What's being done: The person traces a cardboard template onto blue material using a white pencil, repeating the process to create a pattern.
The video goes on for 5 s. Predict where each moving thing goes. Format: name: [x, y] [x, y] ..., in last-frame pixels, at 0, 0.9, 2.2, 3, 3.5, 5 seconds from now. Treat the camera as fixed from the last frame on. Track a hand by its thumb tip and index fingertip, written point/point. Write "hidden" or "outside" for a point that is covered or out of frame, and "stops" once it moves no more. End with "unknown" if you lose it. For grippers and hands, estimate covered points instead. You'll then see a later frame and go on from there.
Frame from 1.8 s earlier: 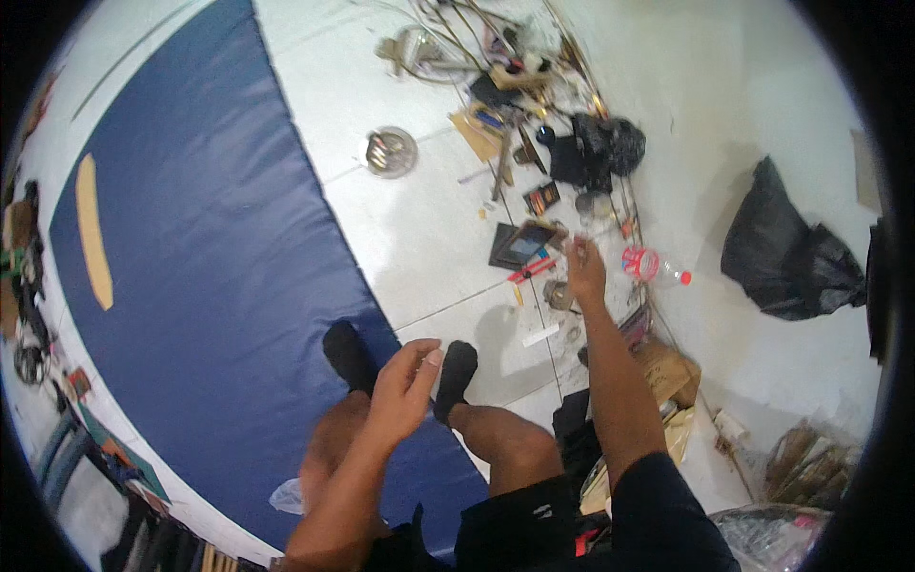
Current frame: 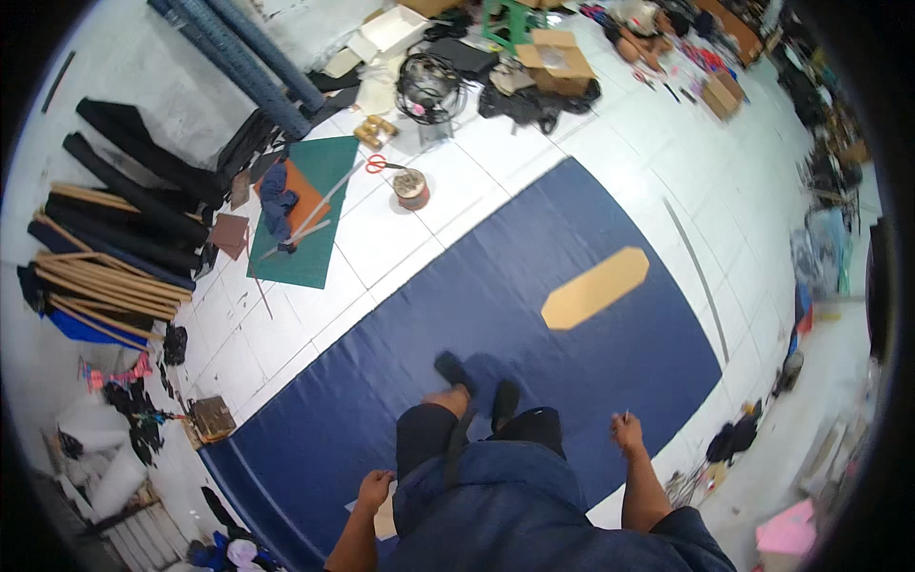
thin yellowish marking pencil: [626, 416] [520, 173] [423, 162] [401, 180] [389, 140] hidden
red-handled scissors: [386, 164] [386, 164] [386, 164] [377, 174] [366, 144] hidden
left hand: [387, 472]/[388, 475] [359, 351]/[361, 355] [303, 243]/[309, 254] [381, 212]/[373, 227] [384, 209]/[377, 224] [489, 152]/[497, 153]
right hand: [609, 424]/[609, 432] [505, 183]/[514, 190] [412, 166]/[424, 169] [399, 187]/[401, 180] [387, 147]/[388, 141] [352, 196]/[345, 196]

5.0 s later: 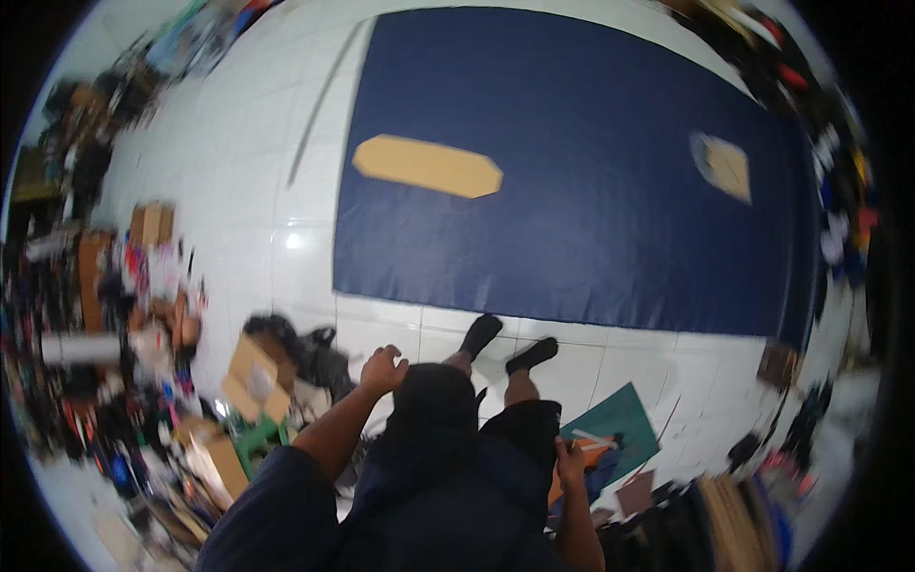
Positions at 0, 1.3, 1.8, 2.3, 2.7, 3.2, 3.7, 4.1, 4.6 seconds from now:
thin yellowish marking pencil: hidden [554, 302] [516, 373] [508, 390] [526, 391] [562, 398] [575, 419] [570, 425] [519, 320]
fabric cutting machine with coiled black cord: hidden [389, 461] [396, 451] [382, 453] [360, 453] [350, 457] stops
left hand: [406, 363]/[396, 355] [408, 477]/[419, 479] [395, 473]/[413, 465] [379, 467]/[390, 471] [350, 469]/[365, 475] [332, 475]/[349, 477] [376, 469]/[371, 470] [336, 424]/[337, 424] [287, 361]/[289, 353]
right hand: [558, 437]/[559, 442] [544, 320]/[555, 315] [504, 386]/[517, 377] [503, 404]/[515, 395] [517, 405]/[532, 398] [547, 409]/[566, 402] [558, 422]/[572, 419] [553, 424]/[562, 424] [509, 318]/[513, 323]

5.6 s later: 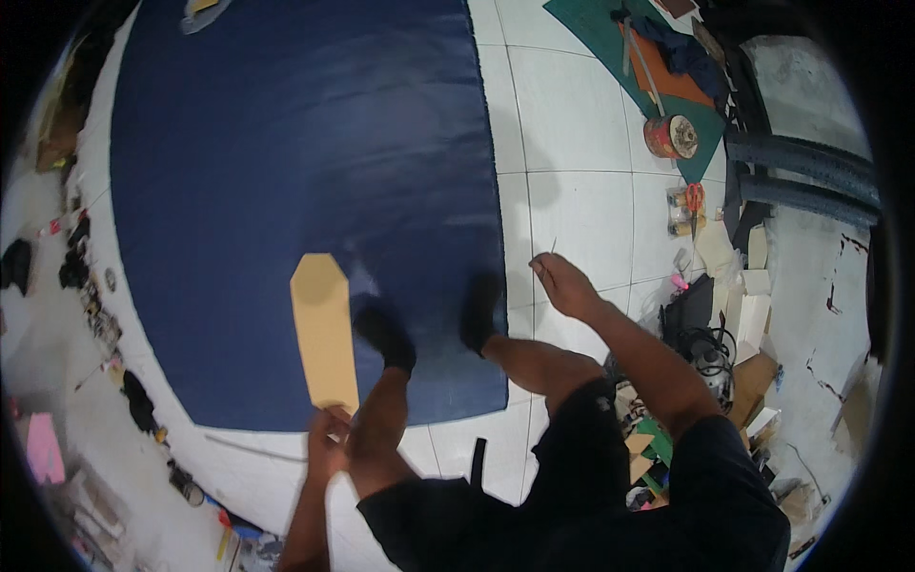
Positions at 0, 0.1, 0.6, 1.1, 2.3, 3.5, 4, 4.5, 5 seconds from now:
tan cardboard template: [325, 337] [325, 337] [302, 259] [359, 157] [453, 162] [446, 137] [449, 144] [447, 145] [444, 138]
thin yellowish marking pencil: [549, 255] [538, 222] [525, 195] [529, 204] [495, 187] [497, 215] stops
left hand: [351, 429]/[354, 419] [317, 369]/[312, 355] [320, 265]/[308, 239] [364, 202]/[362, 169] [432, 220]/[424, 175] [428, 231]/[419, 185] [428, 227]/[419, 180] unknown
right hand: [535, 268]/[534, 265] [528, 234]/[529, 231] [512, 197]/[510, 191] [513, 201]/[513, 196] [473, 203]/[479, 185] [477, 229]/[481, 214] [482, 222]/[483, 212] stops

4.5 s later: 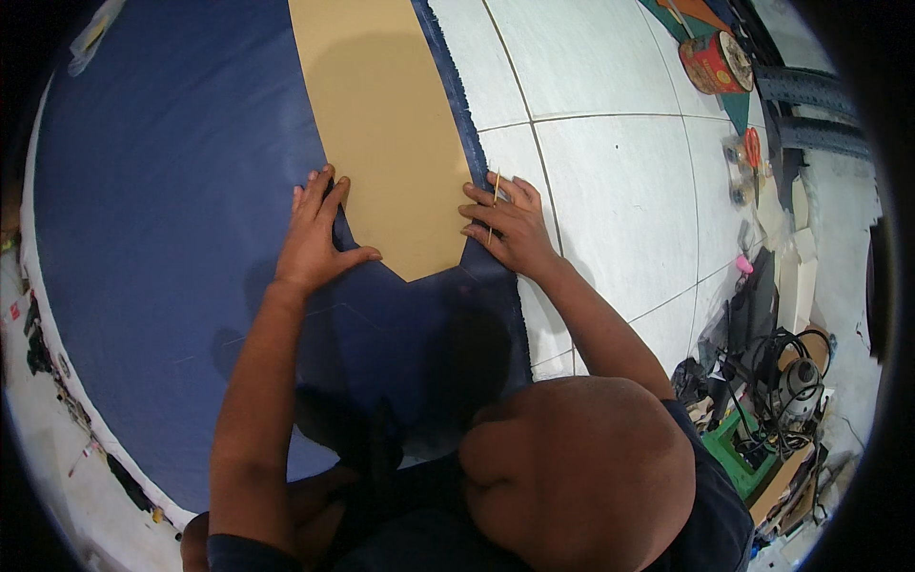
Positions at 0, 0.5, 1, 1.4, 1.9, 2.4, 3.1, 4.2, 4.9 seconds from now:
tan cardboard template: [386, 112] [378, 100] [376, 107] [373, 114] [373, 114] [383, 109] [376, 99] [373, 96] [387, 115]
thin yellowish marking pencil: [495, 203] [499, 208] [606, 236] [594, 389] [591, 390] [537, 225] [479, 205] [480, 201] [486, 199]
right hand: [468, 232]/[468, 209] [471, 227]/[474, 211] [575, 240]/[579, 226] [577, 388]/[590, 373] [572, 392]/[588, 374] [505, 245]/[510, 225] [458, 227]/[457, 207] [459, 227]/[458, 206] [469, 211]/[461, 197]

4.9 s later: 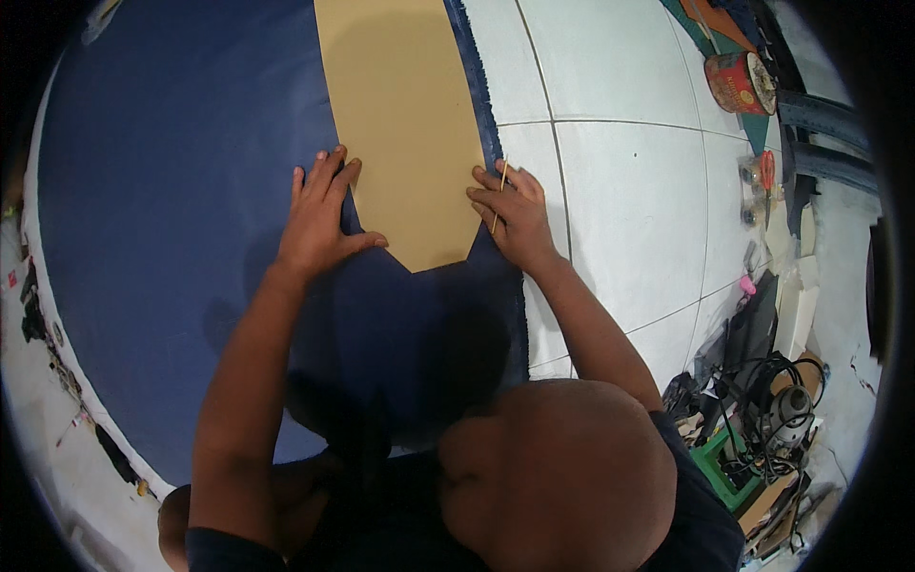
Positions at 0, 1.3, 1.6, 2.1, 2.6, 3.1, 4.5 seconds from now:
thin yellowish marking pencil: [499, 194] [413, 266] [418, 266] [391, 244] [372, 220] [350, 128] outside
left hand: [379, 243]/[354, 160] [501, 285]/[471, 243] [501, 287]/[474, 246] [501, 286]/[474, 245] [490, 264]/[472, 232] [465, 256]/[463, 232] [401, 119]/[382, 77]
right hand: [480, 205]/[474, 191] [417, 261]/[413, 257] [424, 267]/[424, 260] [392, 245]/[393, 236] [372, 222]/[372, 212] [343, 136]/[353, 128] outside

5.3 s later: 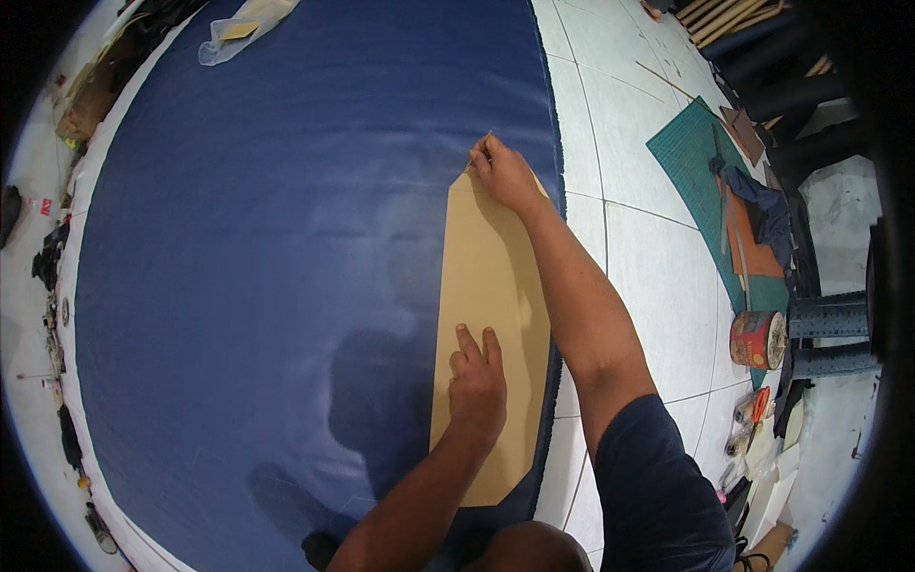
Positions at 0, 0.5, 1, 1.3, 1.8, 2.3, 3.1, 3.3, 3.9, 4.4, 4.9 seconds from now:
thin yellowish marking pencil: [479, 152] [501, 135] [527, 149] [538, 151] [545, 170] [558, 189] [552, 246] [547, 308] [537, 470] [506, 501] [500, 496]
left hand: [476, 386]/[482, 334] [477, 386]/[484, 330] [474, 382]/[481, 331] [472, 384]/[481, 328] [472, 378]/[495, 327] [473, 377]/[497, 324] [472, 379]/[490, 323] [473, 380]/[489, 323] [477, 394]/[493, 320] [479, 379]/[493, 306] [480, 377]/[494, 303]
right hand: [473, 153]/[479, 152] [492, 135]/[497, 136] [527, 146]/[529, 147] [534, 146]/[535, 148] [544, 169]/[546, 168] [557, 193]/[557, 191] [550, 258]/[553, 247] [546, 321]/[550, 310] [537, 487]/[539, 473] [509, 507]/[511, 500] [500, 501]/[501, 494]

